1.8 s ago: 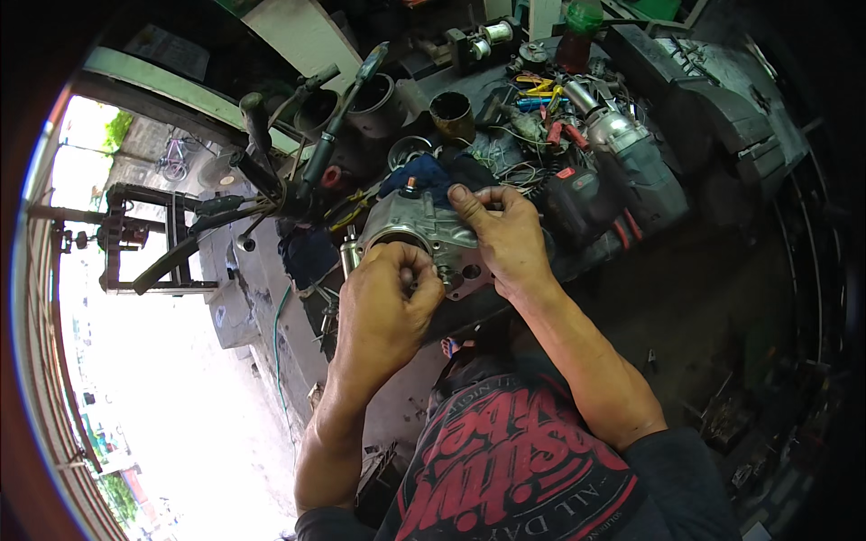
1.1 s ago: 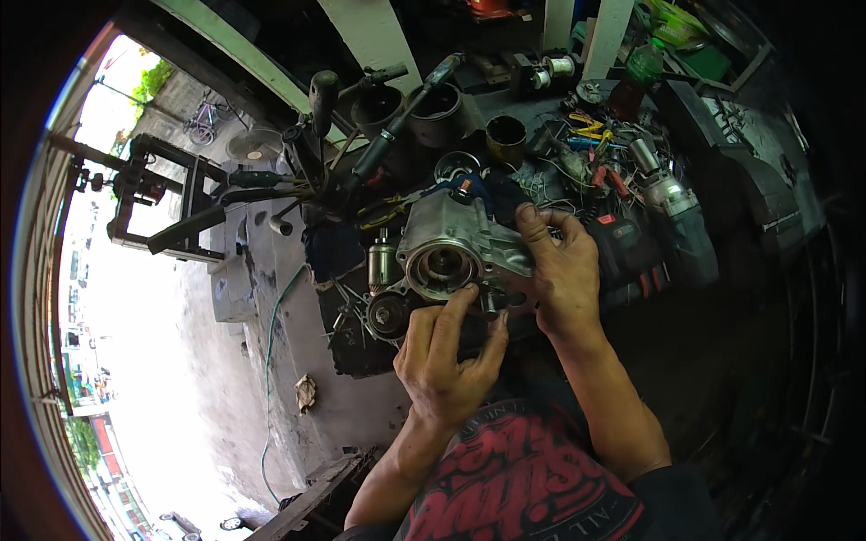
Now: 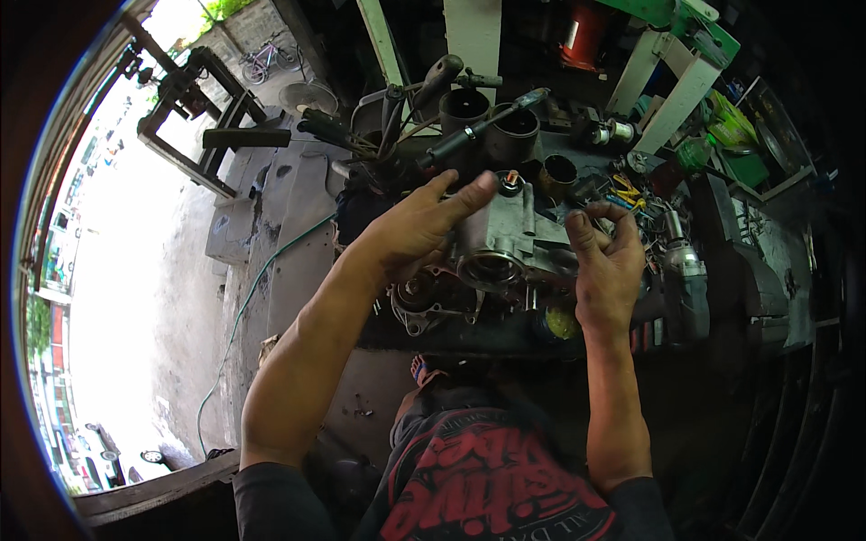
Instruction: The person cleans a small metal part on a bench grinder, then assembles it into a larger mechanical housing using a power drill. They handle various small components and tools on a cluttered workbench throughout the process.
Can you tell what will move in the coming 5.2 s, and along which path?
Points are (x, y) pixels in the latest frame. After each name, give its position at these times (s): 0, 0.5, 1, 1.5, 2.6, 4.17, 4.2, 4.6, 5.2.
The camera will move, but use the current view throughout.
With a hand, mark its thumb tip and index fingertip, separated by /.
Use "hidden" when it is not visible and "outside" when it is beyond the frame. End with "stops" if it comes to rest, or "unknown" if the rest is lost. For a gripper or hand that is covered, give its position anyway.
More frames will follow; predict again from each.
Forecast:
aluminum starter motor housing: (503, 237) (479, 234) (488, 202) (475, 217) (520, 197) (484, 272) (481, 270) (479, 269) (489, 272)
left hand: (488, 185)/(461, 185) (468, 232)/(428, 168) (452, 244)/(406, 144) (435, 283)/(373, 178) (434, 319)/(421, 225) (435, 305)/(413, 256) (430, 301)/(410, 258) (433, 298)/(416, 258) (456, 323)/(424, 248)
right hand: (570, 207)/(587, 205) (512, 246)/(494, 224) (483, 268)/(498, 193) (463, 306)/(493, 189) (510, 310)/(524, 229) (354, 277)/(385, 153) (354, 276)/(385, 153) (354, 278)/(386, 171) (361, 281)/(360, 211)

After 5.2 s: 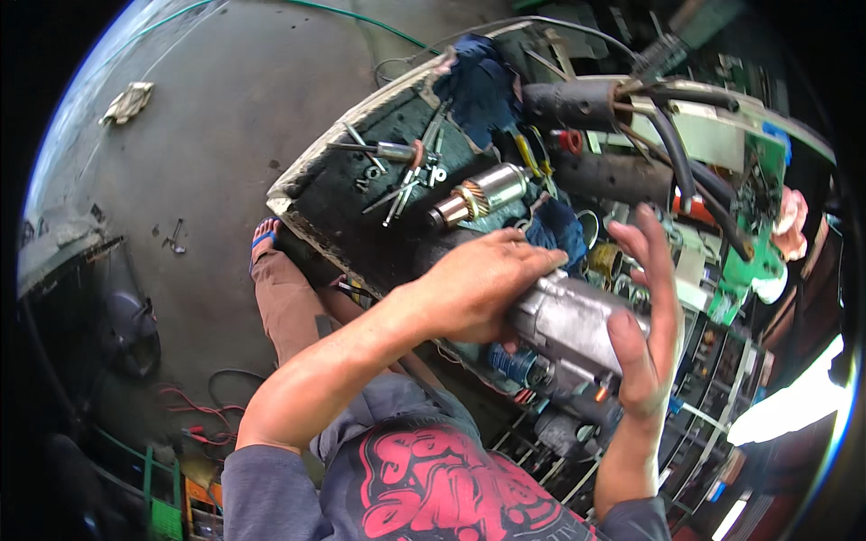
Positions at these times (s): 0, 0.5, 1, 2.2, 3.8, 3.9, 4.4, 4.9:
aluminum starter motor housing: (574, 325) (558, 316) (550, 317) (666, 386) (589, 343) (601, 340) (576, 324) (572, 316)
blue and pink rag: (556, 233) (556, 233) (556, 233) (679, 344) (541, 353) (550, 363) (590, 351) (589, 346)
left hand: (505, 336)/(563, 250) (501, 336)/(561, 250) (493, 339)/(556, 247) (772, 356)/(759, 254) (551, 377)/(643, 284) (550, 388)/(653, 283) (539, 364)/(621, 287) (545, 372)/(612, 285)
right hand: (614, 314)/(647, 211) (622, 296)/(645, 218) (675, 287)/(709, 208) (686, 371)/(709, 322) (520, 386)/(532, 363) (539, 394)/(550, 373) (569, 390)/(586, 365) (580, 372)/(590, 364)

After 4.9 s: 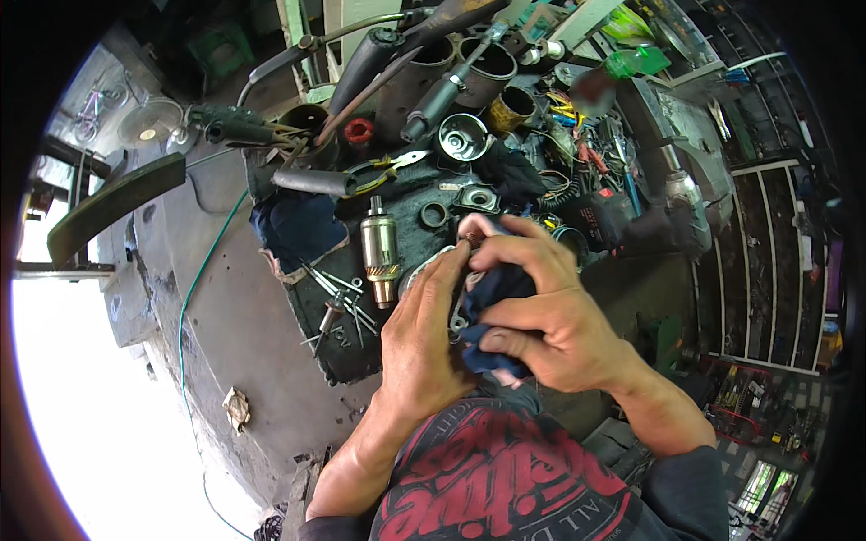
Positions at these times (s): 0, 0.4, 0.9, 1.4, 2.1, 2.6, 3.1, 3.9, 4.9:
aluminum starter motor housing: (463, 300) (464, 308) (492, 300) (466, 298) (466, 294) (475, 299) (486, 285) stops
blue and pink rag: (498, 300) (525, 277) (576, 281) (500, 303) (510, 292) (518, 291) (256, 431) (283, 407) (276, 384)
left hand: (500, 339)/(458, 244) (490, 328)/(457, 239) (489, 328)/(456, 240) (486, 325)/(455, 242) (483, 327)/(451, 239) (489, 335)/(444, 241) (243, 427)/(250, 346) (248, 380)/(256, 365) (265, 404)/(284, 399)
right hand: (486, 352)/(493, 333) (526, 319)/(532, 301) (546, 281)/(544, 270) (486, 341)/(495, 329) (508, 340)/(521, 319) (533, 284)/(523, 274) (306, 440)/(257, 380) (321, 421)/(303, 411) (322, 424)/(315, 404)

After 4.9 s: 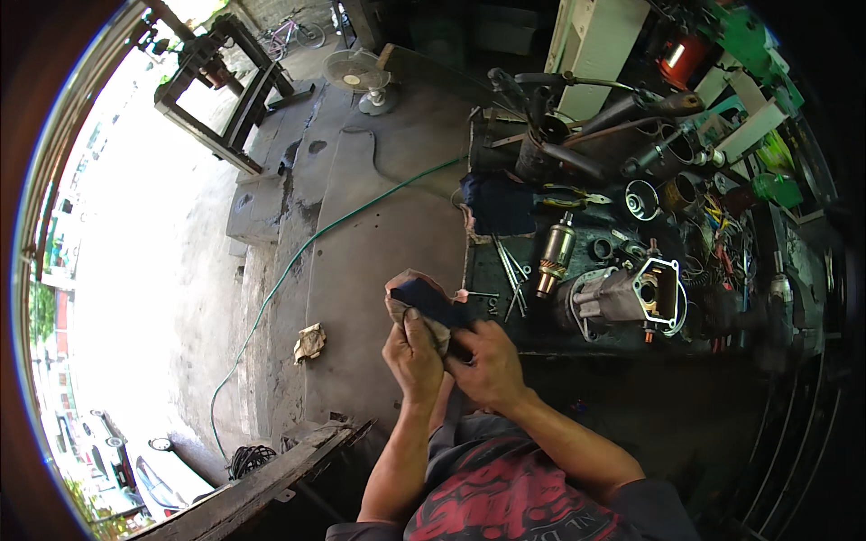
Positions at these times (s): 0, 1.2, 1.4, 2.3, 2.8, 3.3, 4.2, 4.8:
blue and pink rag: (425, 306) (223, 132) (215, 99) (273, 38) (291, 22) (305, 2) outside outside
solenoid plunger with copper disc: (464, 295) (267, 161) (253, 125) (290, 54) (303, 32) (315, 16) (332, 11) (335, 10)
left hand: (414, 309)/(428, 319) (223, 128)/(228, 126) (214, 95)/(218, 95) (274, 34)/(277, 33) (288, 17)/(291, 17) (306, 0)/(307, 1) outside outside
right hand: (445, 357)/(449, 339) (235, 133)/(239, 116) (223, 96)/(233, 90) (286, 32)/(285, 35) (294, 24)/(294, 27) (343, 5)/(348, 0) outside outside

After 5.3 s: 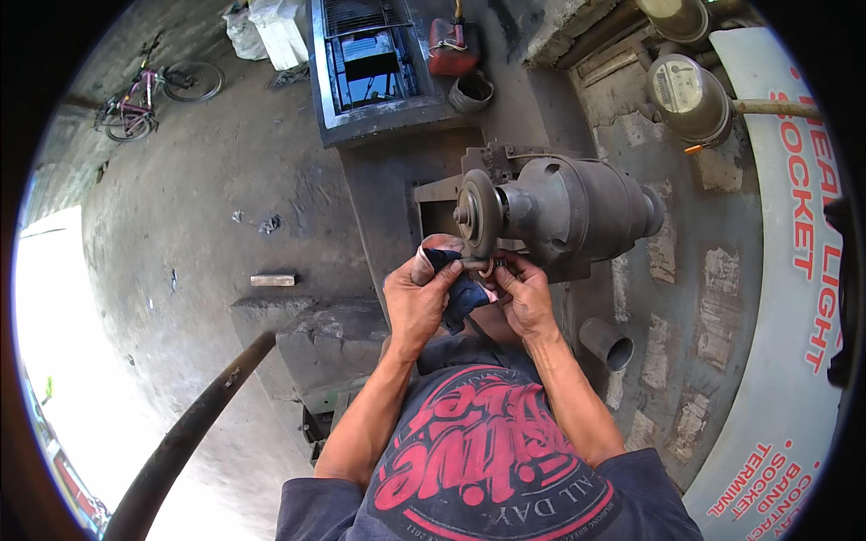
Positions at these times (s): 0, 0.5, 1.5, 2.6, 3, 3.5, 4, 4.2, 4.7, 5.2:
blue and pink rag: (457, 284) (462, 286) (461, 285) (464, 283) (465, 285) (465, 287) (475, 285) (467, 287) (464, 284) (451, 299)
left hand: (458, 262)/(454, 251) (460, 263)/(458, 248) (457, 254)/(455, 242) (454, 250)/(453, 239) (453, 250)/(453, 240) (450, 252)/(455, 243) (458, 250)/(463, 243) (454, 251)/(457, 242) (448, 250)/(450, 240) (445, 270)/(436, 258)
right hand: (497, 265)/(490, 255) (502, 266)/(491, 259) (490, 267)/(479, 267) (496, 264)/(476, 272) (497, 254)/(480, 260) (496, 261)/(484, 258) (503, 252)/(490, 271) (499, 255)/(482, 268) (492, 262)/(481, 260) (494, 275)/(479, 270)

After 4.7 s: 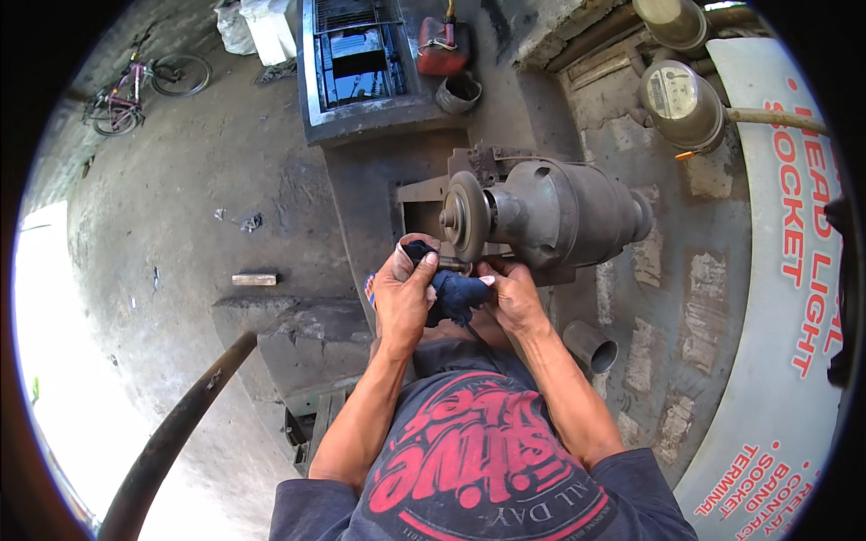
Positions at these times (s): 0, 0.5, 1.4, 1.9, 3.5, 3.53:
blue and pink rag: (449, 288) (436, 304) (424, 313) (453, 295) (583, 508) (586, 517)
solenoid plunger with copper disc: (456, 264) (450, 277) (434, 279) (459, 267) (585, 502) (587, 510)
left hand: (433, 253)/(435, 244) (430, 274)/(420, 262) (416, 283)/(415, 273) (447, 267)/(441, 255) (594, 506)/(599, 490) (593, 517)/(600, 500)
right hand: (477, 266)/(466, 264) (480, 279)/(464, 274) (459, 288)/(453, 271) (481, 266)/(470, 260) (573, 509)/(583, 497) (575, 517)/(584, 506)

